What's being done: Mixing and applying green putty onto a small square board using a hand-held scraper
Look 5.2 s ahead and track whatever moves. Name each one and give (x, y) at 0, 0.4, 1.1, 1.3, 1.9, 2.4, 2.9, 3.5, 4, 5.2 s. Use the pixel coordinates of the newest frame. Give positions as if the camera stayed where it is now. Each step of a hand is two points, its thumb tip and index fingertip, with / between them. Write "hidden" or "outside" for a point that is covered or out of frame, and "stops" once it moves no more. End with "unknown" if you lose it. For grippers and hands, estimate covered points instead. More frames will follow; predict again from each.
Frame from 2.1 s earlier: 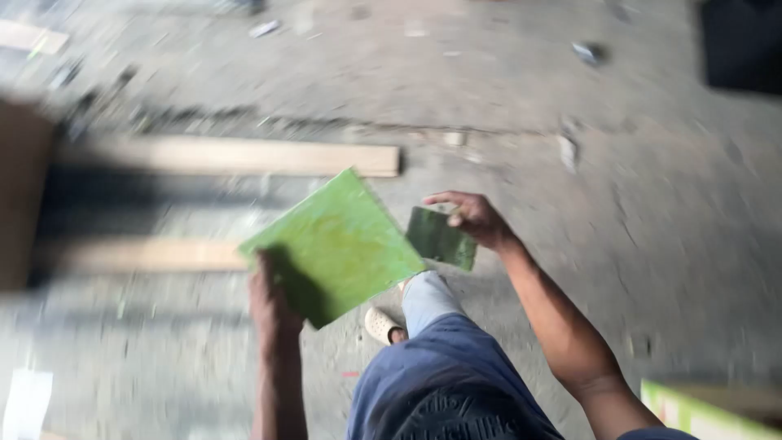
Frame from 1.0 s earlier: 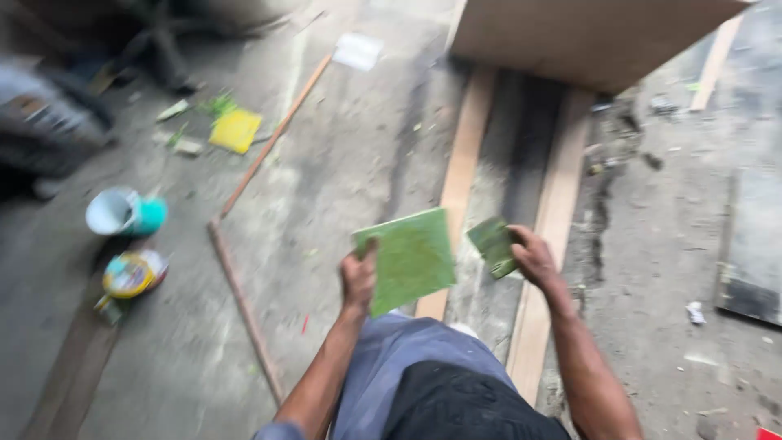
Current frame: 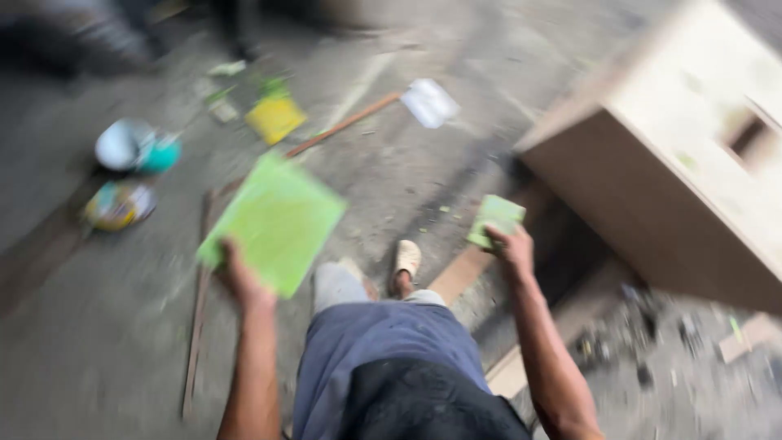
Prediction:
green square mixing board: (274, 224) (272, 176) (100, 68) (77, 34) (46, 16) (148, 76) (90, 98) (47, 62) (35, 48) (22, 51)
green-stained flat scraper: (496, 222) (411, 155) (192, 72) (170, 48) outside outside outside outside (131, 20) (153, 5)
left hand: (228, 231)/(241, 237) (216, 182)/(220, 196) (56, 97)/(84, 114) (51, 77)/(73, 94) (45, 80)/(62, 94) (197, 94)/(178, 103) (127, 94)/(140, 132) (82, 62)/(99, 90) (89, 71)/(109, 87) (60, 73)/(78, 81)
right hand: (488, 229)/(501, 223) (395, 163)/(406, 151) (188, 87)/(191, 78) (160, 65)/(173, 56) outside outside (149, 15)/(153, 6) (130, 8)/outside (122, 35)/(142, 34) (144, 2)/(153, 2)

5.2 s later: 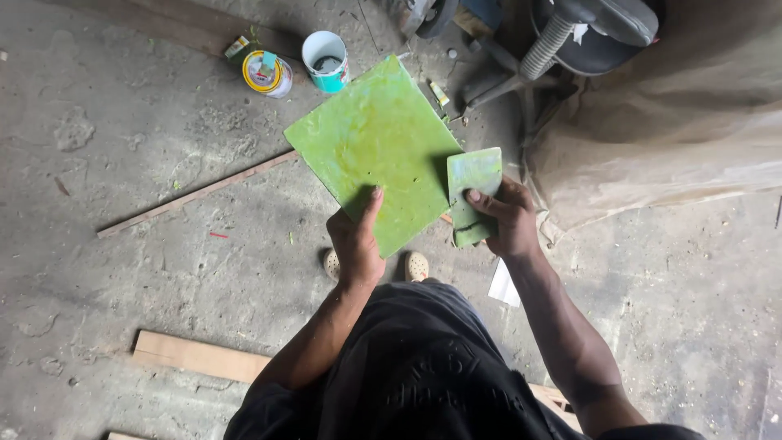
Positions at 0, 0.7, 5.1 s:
green square mixing board: (376, 153) (367, 143) (402, 164)
green-stained flat scraper: (474, 196) (460, 198) (464, 157)
left hand: (377, 190)/(378, 201) (372, 195)/(378, 211) (401, 190)/(399, 177)
right hand: (473, 192)/(476, 190) (459, 192)/(458, 190) (474, 185)/(472, 168)

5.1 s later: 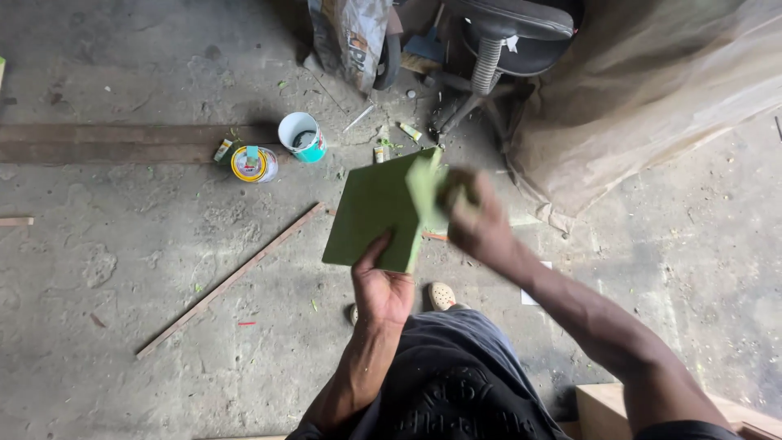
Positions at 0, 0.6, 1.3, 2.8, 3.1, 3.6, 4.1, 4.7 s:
green square mixing board: (379, 214) (340, 241) (331, 257) (222, 241) (277, 235) (317, 227) (304, 221) (304, 221)
green-stained flat scraper: (430, 191) (483, 195) (385, 238) (459, 260) (440, 238) (395, 185) (362, 177) (333, 179)
left hand: (385, 237)/(380, 226) (361, 270)/(341, 255) (314, 283)/(294, 284) (187, 237)/(193, 248) (245, 216)/(249, 229) (312, 208)/(304, 213) (322, 192)/(313, 186) (334, 187)/(334, 185)
right hand: (449, 212)/(440, 198) (453, 206)/(463, 198) (376, 248)/(379, 234) (453, 259)/(460, 255) (435, 233)/(441, 232) (396, 186)/(400, 183) (364, 178)/(367, 175) (341, 156)/(339, 148)

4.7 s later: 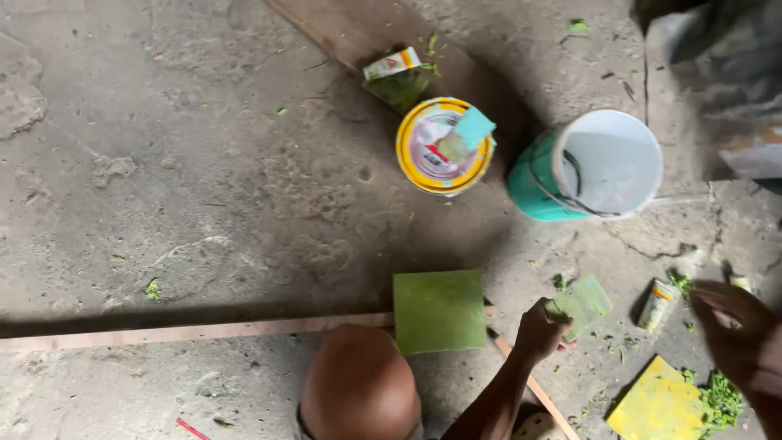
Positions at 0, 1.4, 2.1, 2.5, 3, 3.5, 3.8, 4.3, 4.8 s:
green-stained flat scraper: (579, 306) (548, 405) (647, 407) (644, 426) (639, 419) (604, 411) (585, 392) (596, 388) (624, 413)
green-stained flat scraper: (398, 88) (700, 300) outside outside (640, 424) (625, 430) (609, 420) (668, 432) (631, 433)
white hardener tube with red triangle logo: (392, 64) (691, 275) (577, 349) stops
left hand: (573, 327)/(565, 312) (537, 400)/(541, 392) (640, 415)/(625, 398) (636, 430)/outside (604, 425)/(585, 421) (557, 424)/(551, 422) (532, 423)/(540, 415) (541, 383)/(539, 375) (587, 410)/(574, 402)
right hand: (687, 306)/(694, 284) (678, 334)/(708, 261) outside outside (628, 432)/(644, 418) (615, 428)/(635, 424) (599, 432)/(608, 425) (653, 437)/outside outside/(634, 435)

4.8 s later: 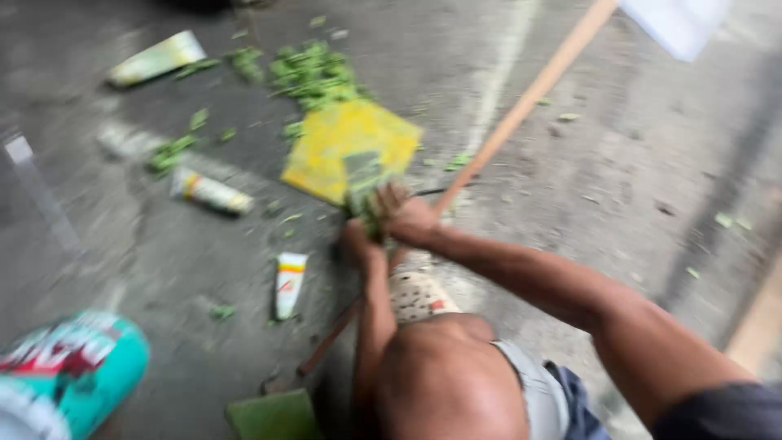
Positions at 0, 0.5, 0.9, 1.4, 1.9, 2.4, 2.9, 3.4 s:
green-stained flat scraper: (363, 171) (366, 170) (363, 165) (360, 159) (355, 182) (336, 164) (331, 152) (341, 151)
green-stained flat scraper: (370, 205) (374, 201) (366, 191) (358, 182) (430, 127) (368, 189) (350, 174) (364, 168)
left hand: (365, 226)/(362, 234) (370, 225)/(371, 234) (368, 223)/(372, 231) (362, 224)/(370, 232) (358, 207)/(356, 218) (382, 220)/(373, 210) (387, 220)/(372, 205) (384, 218)/(366, 200)
right hand: (382, 212)/(372, 202) (372, 217)/(359, 200) (369, 209)/(355, 189) (369, 205)/(354, 180) (416, 158)/(406, 137) (368, 204)/(344, 191) (349, 205)/(330, 181) (347, 197)/(329, 186)

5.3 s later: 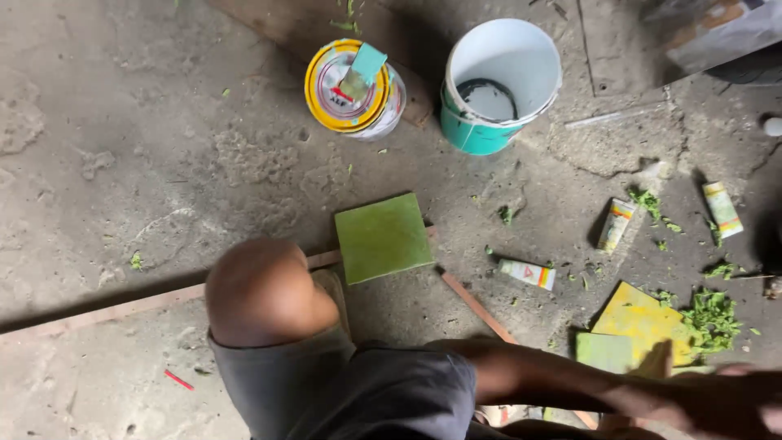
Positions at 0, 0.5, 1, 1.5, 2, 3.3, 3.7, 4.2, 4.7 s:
yellow-rimmed can lid: (347, 86) (347, 86) (347, 86) (343, 87) (248, 61) (234, 190) (241, 188) (212, 184) (320, 115)
teal-coated putty scraper: (363, 71) (363, 71) (363, 71) (353, 71) (401, 45) (362, 91) (346, 86) (352, 119) (418, 235)
left hand: (737, 420)/(745, 367) (761, 412)/(742, 393) (299, 85)/(284, 56) (326, 89)/(311, 76) (214, 80)/(200, 73) (199, 199)/(203, 198) (202, 198)/(207, 196) (181, 198)/(189, 197) (274, 102)/(271, 99)

